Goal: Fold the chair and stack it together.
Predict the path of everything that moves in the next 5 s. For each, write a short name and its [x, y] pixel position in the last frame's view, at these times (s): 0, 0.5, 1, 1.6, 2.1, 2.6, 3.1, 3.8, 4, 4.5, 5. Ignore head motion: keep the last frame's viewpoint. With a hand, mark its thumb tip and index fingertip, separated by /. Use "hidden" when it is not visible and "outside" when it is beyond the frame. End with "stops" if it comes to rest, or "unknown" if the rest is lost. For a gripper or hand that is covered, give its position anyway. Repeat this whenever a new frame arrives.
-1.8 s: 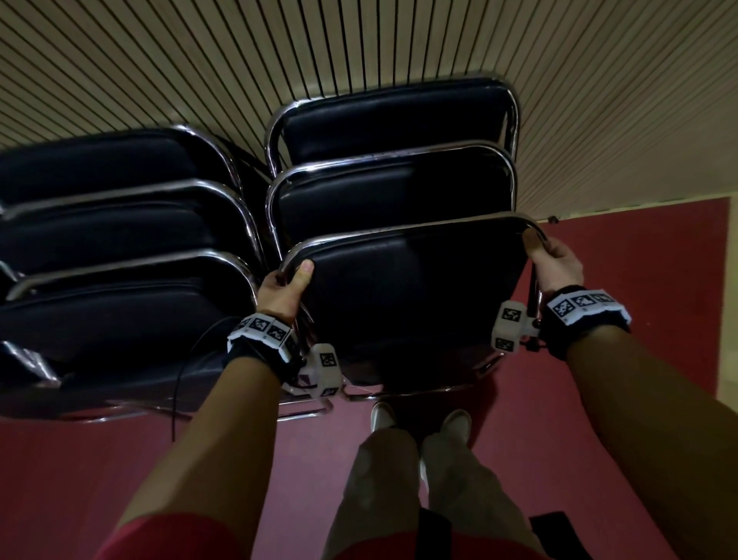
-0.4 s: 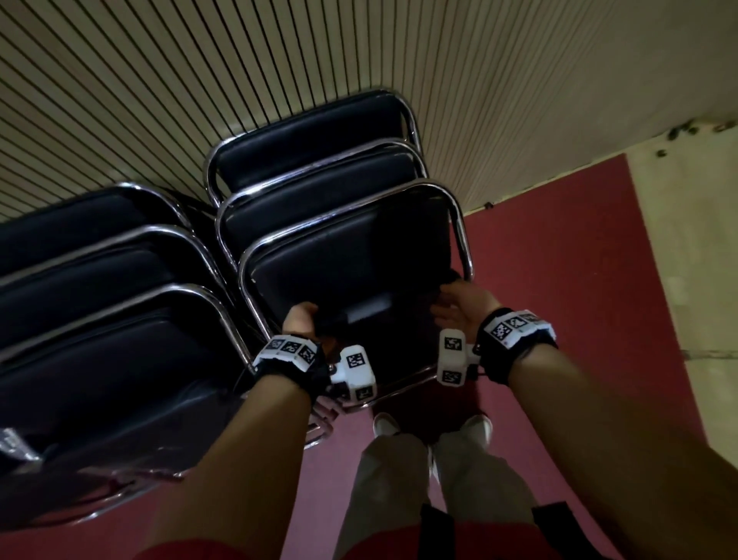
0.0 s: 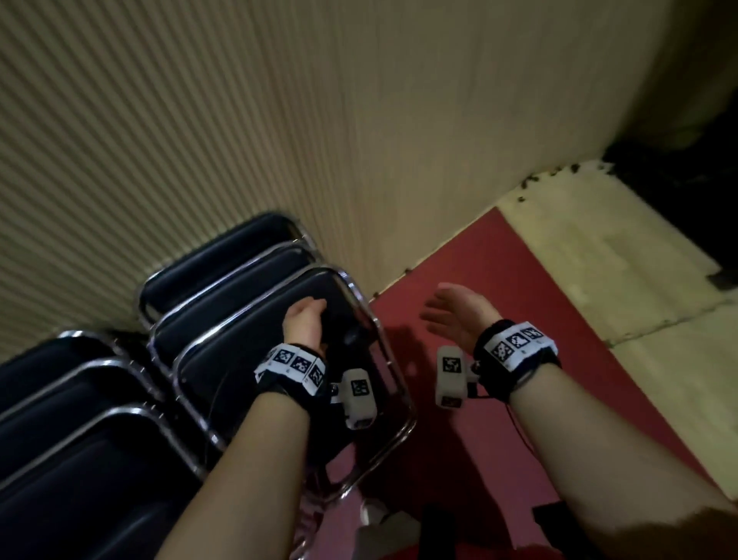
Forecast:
left hand: [334, 300]/[329, 296] outside outside unknown
right hand: [444, 291]/[440, 290] outside unknown

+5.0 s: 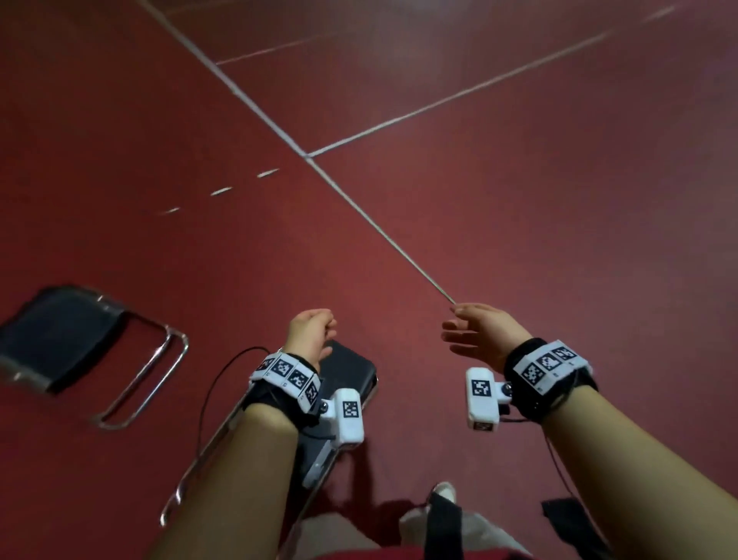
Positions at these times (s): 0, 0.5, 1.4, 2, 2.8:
left hand: [327, 313]/[332, 310] [255, 301]/[258, 296] [316, 340]/[315, 333] [362, 384]/[361, 378] [365, 402]/[363, 398]
right hand: [451, 308]/[446, 304] [335, 248]/[333, 252] [312, 279]/[313, 282] [339, 344]/[340, 344] [347, 362]/[345, 365]

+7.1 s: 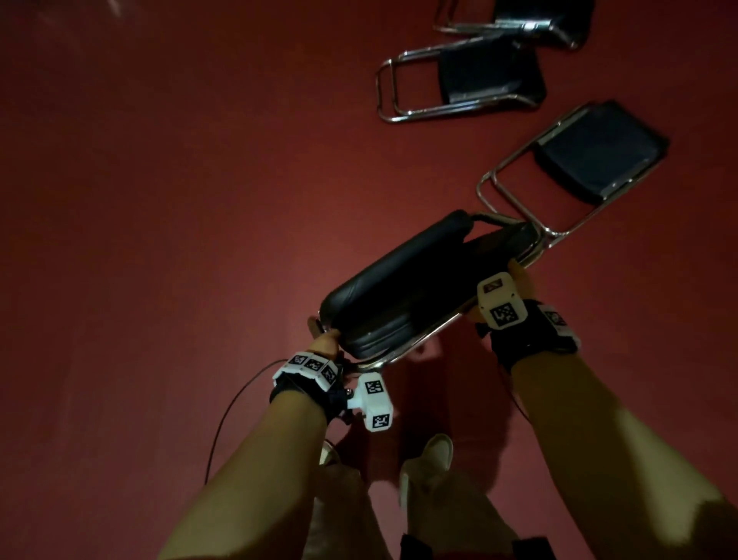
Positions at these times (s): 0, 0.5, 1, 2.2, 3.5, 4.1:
black folding chair with chrome frame: [421, 291] [350, 227] [368, 225] [469, 176] [537, 191] [499, 158]
right hand: [495, 248]/[485, 271] [378, 222]/[372, 230] [388, 212]/[403, 230] [511, 152]/[523, 131] [673, 195]/[668, 243] [626, 152]/[612, 175]

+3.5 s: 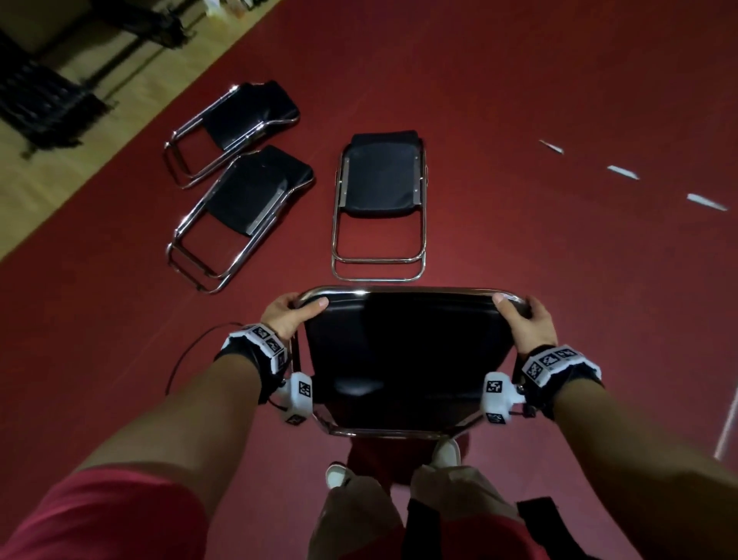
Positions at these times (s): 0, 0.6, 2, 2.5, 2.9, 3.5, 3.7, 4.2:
black folding chair with chrome frame: [406, 358] [350, 353] outside outside outside outside outside outside
left hand: [325, 298]/[308, 301] [260, 319]/[255, 326] outside outside outside outside outside outside
right hand: [498, 291]/[521, 295] [433, 277]/[439, 287] outside outside outside outside outside outside

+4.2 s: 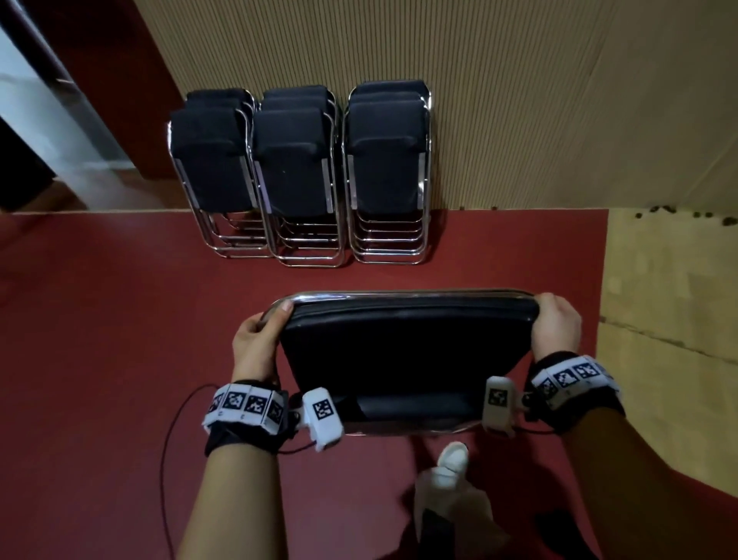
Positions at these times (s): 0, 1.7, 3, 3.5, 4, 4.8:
black folding chair with chrome frame: [406, 360] [385, 131] [379, 132] [381, 130] [382, 129] [379, 111]
left hand: [292, 294]/[278, 306] [345, 110]/[338, 133] [349, 115]/[343, 132] [348, 116]/[344, 129] [345, 117]/[341, 130] [394, 74]/[392, 78]
right hand: [536, 291]/[522, 298] [446, 128]/[443, 135] [430, 121]/[430, 129] [428, 118]/[428, 129] [425, 112]/[428, 125] [452, 72]/[463, 82]

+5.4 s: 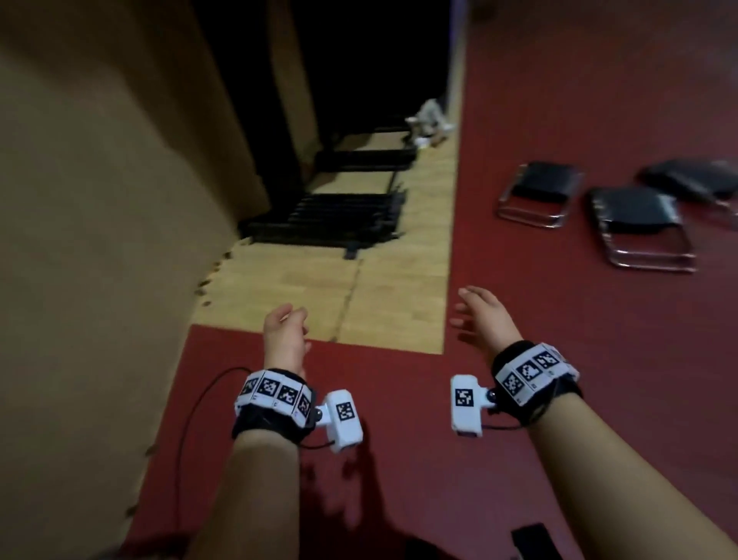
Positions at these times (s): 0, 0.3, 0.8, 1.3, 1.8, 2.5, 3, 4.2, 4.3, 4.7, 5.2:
left hand: [317, 307]/[311, 301] [553, 250]/[544, 245] [659, 213]/[653, 208] [683, 143]/[679, 141] outside outside outside outside outside outside outside
right hand: [475, 289]/[474, 288] outside outside outside outside outside outside outside outside outside outside

